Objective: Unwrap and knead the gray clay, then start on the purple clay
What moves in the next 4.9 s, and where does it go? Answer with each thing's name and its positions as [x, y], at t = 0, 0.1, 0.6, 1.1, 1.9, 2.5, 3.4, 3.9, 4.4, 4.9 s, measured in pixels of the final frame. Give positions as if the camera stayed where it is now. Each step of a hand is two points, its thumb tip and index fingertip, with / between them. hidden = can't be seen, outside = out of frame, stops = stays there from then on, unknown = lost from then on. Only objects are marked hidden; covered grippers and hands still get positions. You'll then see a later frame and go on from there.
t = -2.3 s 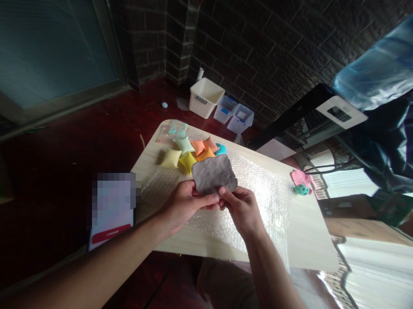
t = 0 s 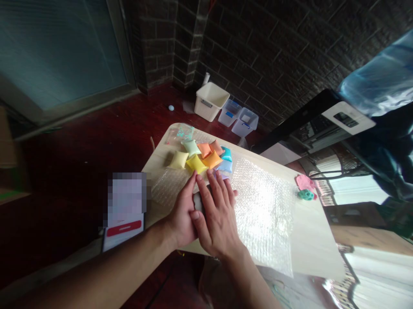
gray clay: [199, 203] [199, 204] [206, 208] [229, 196] [229, 203] [225, 204] [226, 205] [227, 208] [225, 210] [230, 206]
left hand: [200, 172]/[228, 176] [200, 173]/[227, 175] [206, 173]/[231, 185] [229, 188]/[229, 192] [228, 202]/[225, 198] [222, 183]/[220, 188] [225, 204]/[224, 193] [228, 198]/[226, 196] [226, 193]/[226, 197] [231, 201]/[228, 197]
right hand: [196, 210]/[199, 177] [194, 210]/[197, 176] [214, 202]/[215, 173] [241, 192]/[242, 195] [237, 203]/[233, 194] [243, 205]/[231, 202] [228, 206]/[227, 196] [229, 203]/[226, 201] [227, 203]/[224, 197] [228, 206]/[227, 200]

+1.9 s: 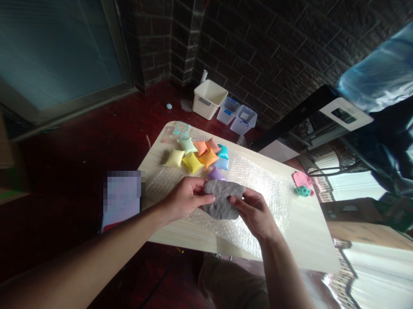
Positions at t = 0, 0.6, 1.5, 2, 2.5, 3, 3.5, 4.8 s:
gray clay: [223, 199] [219, 200] [221, 201] [221, 204] [219, 206] [224, 202] [227, 201] [222, 207]
left hand: [222, 198]/[219, 195] [215, 179]/[215, 185] [219, 200]/[219, 190] [221, 194]/[220, 192] [220, 189]/[221, 193] [224, 197]/[222, 193] [224, 197]/[223, 192] [221, 192]/[220, 189]
right hand: [231, 199]/[228, 191] [236, 200]/[225, 198] [222, 202]/[222, 192] [223, 199]/[220, 198] [221, 199]/[218, 194] [222, 202]/[221, 196] [223, 202]/[222, 196] [221, 198]/[218, 197]

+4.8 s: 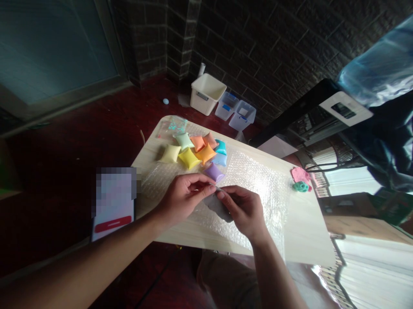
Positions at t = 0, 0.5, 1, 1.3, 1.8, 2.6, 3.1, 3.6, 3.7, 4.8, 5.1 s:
gray clay: [219, 204] [217, 201] [216, 196] [215, 194] [217, 184] [218, 186] [217, 185] [215, 194] [215, 200] [217, 183] [215, 187]
left hand: [218, 189]/[218, 185] [219, 187]/[217, 183] [218, 185]/[214, 181] [216, 182]/[213, 177] [212, 179]/[212, 173] [216, 182]/[215, 177] [221, 193]/[217, 189] [217, 187]/[211, 191] [219, 190]/[211, 196] [219, 186]/[214, 193] [221, 191]/[213, 196]
right hand: [218, 195]/[216, 194] [219, 194]/[216, 193] [223, 191]/[220, 186] [228, 187]/[224, 183] [231, 187]/[227, 179] [227, 188]/[226, 184] [215, 198]/[219, 191] [213, 203]/[212, 192] [212, 204]/[211, 196] [211, 202]/[213, 204] [217, 192]/[216, 196]

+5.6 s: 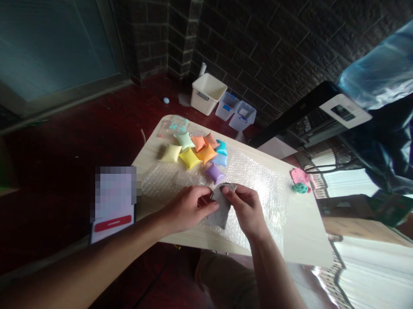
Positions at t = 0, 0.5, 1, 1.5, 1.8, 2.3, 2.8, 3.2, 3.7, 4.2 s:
gray clay: [221, 206] [223, 199] [226, 204] [223, 188] [221, 185] [210, 185] [211, 187] [210, 192] [211, 193] [211, 178]
left hand: [221, 204]/[211, 209] [231, 208]/[222, 212] [232, 216]/[223, 220] [233, 211]/[223, 212] [221, 186]/[217, 189] [215, 184]/[212, 180] [215, 187]/[211, 184] [214, 188]/[213, 181] [217, 178]/[219, 185] [217, 185]/[213, 168]
right hand: [223, 189]/[222, 197] [233, 181]/[229, 190] [232, 181]/[231, 186] [232, 181]/[226, 178] [222, 182]/[220, 185] [214, 184]/[210, 184] [215, 188]/[213, 182] [216, 189]/[214, 179] [221, 187]/[211, 176] [217, 183]/[213, 175]

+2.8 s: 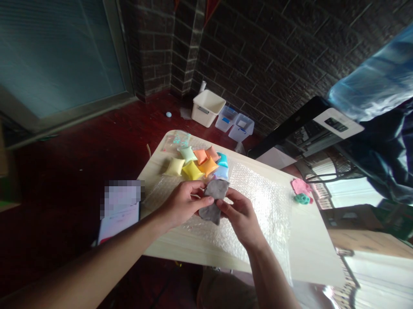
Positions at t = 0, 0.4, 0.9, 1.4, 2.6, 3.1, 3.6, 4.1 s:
gray clay: [214, 200] [213, 205] [213, 206] [213, 191] [216, 190] [216, 193] [216, 194] [217, 198]
left hand: [217, 200]/[214, 197] [216, 201]/[215, 194] [219, 191]/[221, 197] [219, 198]/[215, 181] [219, 199]/[212, 183] [222, 200]/[219, 189] [223, 202]/[220, 192] [226, 205]/[223, 197]
right hand: [218, 201]/[215, 195] [218, 202]/[216, 192] [223, 200]/[213, 189] [219, 196]/[215, 188] [218, 198]/[226, 197] [221, 198]/[226, 196] [221, 198]/[229, 195] [220, 201]/[221, 189]

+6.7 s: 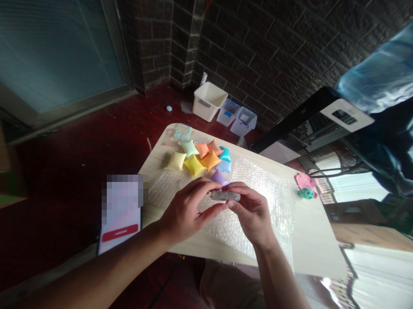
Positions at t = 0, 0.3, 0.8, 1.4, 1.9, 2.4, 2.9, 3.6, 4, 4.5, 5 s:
gray clay: [225, 196] [225, 197] [224, 192] [221, 196] [224, 197] [224, 196] [222, 195] [220, 196] [221, 194] [218, 198] [215, 196]
left hand: [224, 202]/[225, 190] [222, 198]/[222, 193] [224, 199]/[221, 201] [224, 200]/[219, 202] [223, 199]/[220, 198] [225, 199]/[225, 193] [225, 198]/[224, 191] [221, 194]/[222, 193] [224, 198]/[223, 187] [223, 199]/[222, 197] [224, 198]/[222, 194]
right hand: [227, 203]/[231, 191] [227, 204]/[229, 191] [231, 193]/[231, 182] [225, 193]/[225, 192] [229, 189]/[226, 189] [228, 190]/[225, 189] [226, 193]/[225, 188] [224, 195]/[224, 191] [229, 191]/[228, 189] [230, 193]/[228, 189] [229, 197]/[229, 191]

